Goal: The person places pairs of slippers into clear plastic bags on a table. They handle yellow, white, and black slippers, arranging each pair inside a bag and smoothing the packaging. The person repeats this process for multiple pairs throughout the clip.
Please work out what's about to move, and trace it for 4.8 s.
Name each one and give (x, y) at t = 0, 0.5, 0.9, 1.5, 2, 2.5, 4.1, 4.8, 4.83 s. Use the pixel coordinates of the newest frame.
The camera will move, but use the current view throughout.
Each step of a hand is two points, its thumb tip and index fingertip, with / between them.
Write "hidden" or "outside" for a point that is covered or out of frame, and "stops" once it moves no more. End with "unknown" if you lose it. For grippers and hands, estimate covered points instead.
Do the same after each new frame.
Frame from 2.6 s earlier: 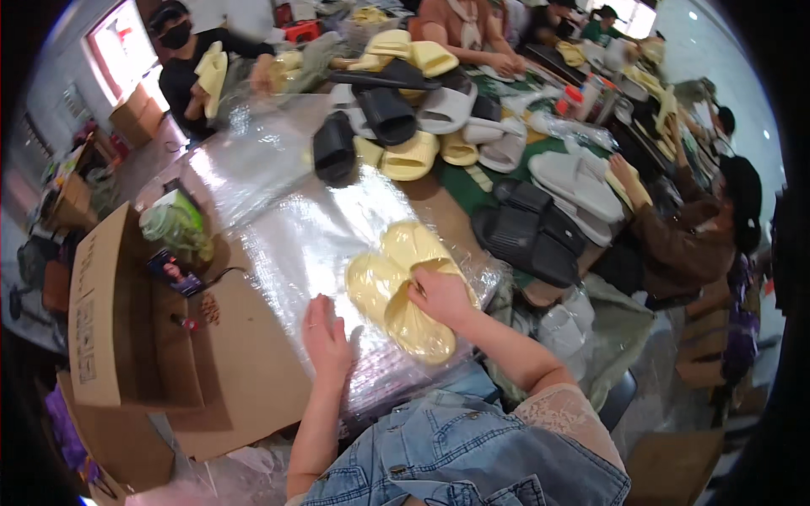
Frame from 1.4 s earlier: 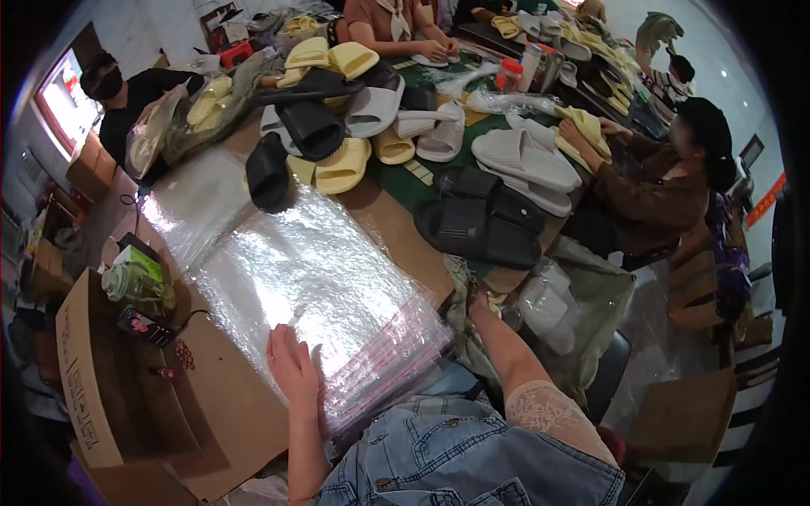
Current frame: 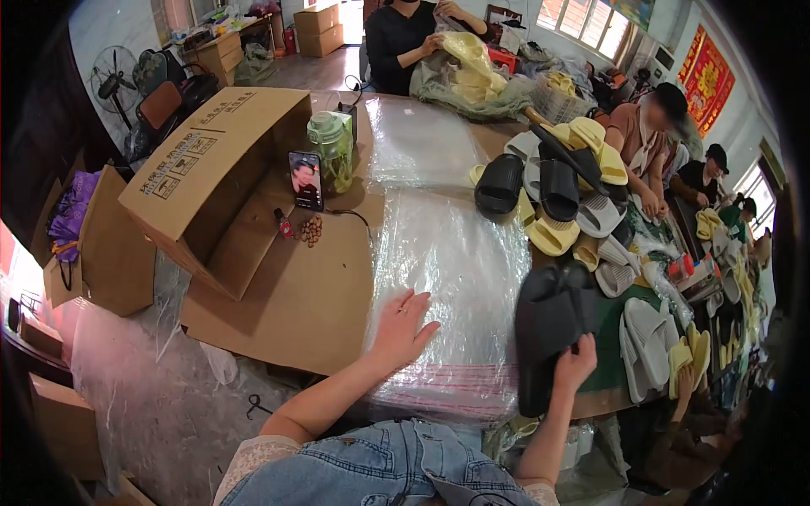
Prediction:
pair of black slippers: (554, 329) (482, 311) (480, 314) (479, 314) (477, 315) (478, 316) stops
left hand: (435, 326)/(424, 296) (434, 326)/(424, 294) (431, 322)/(425, 295) (488, 415)/(530, 473) (492, 461)/(577, 500) (497, 477)/outside (255, 249)/(266, 237) (435, 377)/(436, 319) (434, 377)/(436, 319)
right hand: (567, 343)/(573, 344) (487, 305)/(498, 310) (483, 308)/(497, 312) (480, 308)/(494, 311) (480, 308)/(494, 311) (480, 307)/(494, 311) (482, 307)/(494, 309) (484, 304)/(496, 312) (489, 305)/(501, 313)

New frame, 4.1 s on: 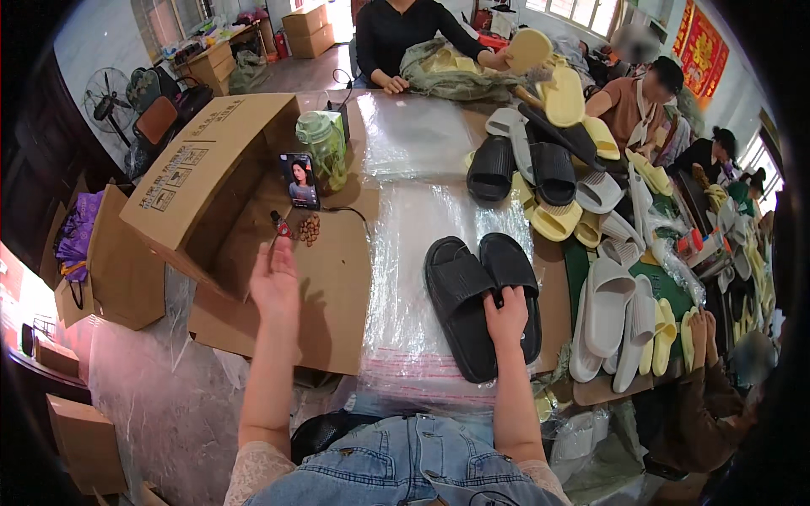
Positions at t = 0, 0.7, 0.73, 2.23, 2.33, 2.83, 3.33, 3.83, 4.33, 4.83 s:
pair of black slippers: (482, 301) (485, 299) (488, 299) (493, 382) (496, 376) (458, 332) (451, 319) (444, 306) (446, 289) (444, 285)
clear plastic bag: (437, 288) (437, 288) (437, 288) (454, 287) stops
left hand: (255, 253)/(266, 241) (441, 369)/(438, 309) (440, 368)/(438, 310) (459, 323)/(462, 318) (464, 332)/(469, 326) (460, 336)/(465, 329) (453, 346)/(464, 339) (423, 348)/(440, 340) (422, 340)/(433, 333) (433, 353)/(438, 351)
right hand: (486, 295)/(499, 296) (488, 292)/(501, 299) (493, 292)/(505, 299) (498, 383)/(514, 383) (494, 379)/(510, 380) (457, 336)/(472, 338) (449, 317)/(460, 321) (442, 298)/(455, 309) (441, 286)/(452, 293) (439, 284)/(450, 293)

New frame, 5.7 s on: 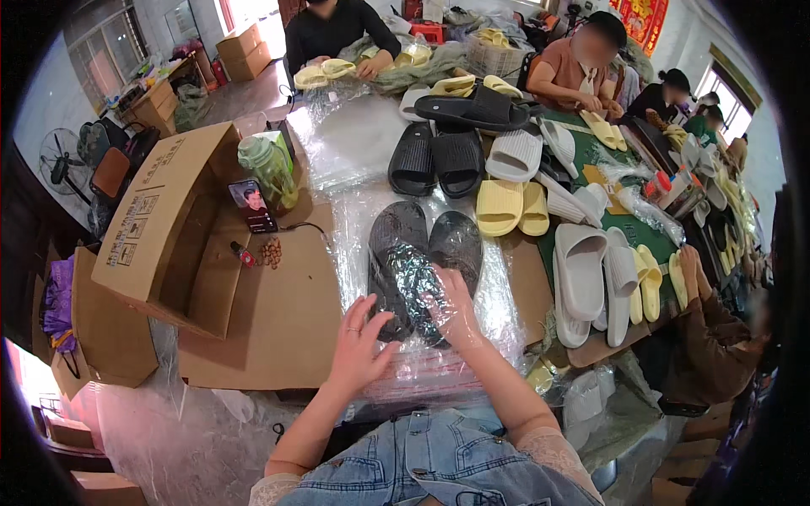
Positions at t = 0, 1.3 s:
left hand: (391, 341)/(389, 318) (348, 353)/(352, 342)
right hand: (425, 297)/(435, 270) (489, 357)/(480, 349)

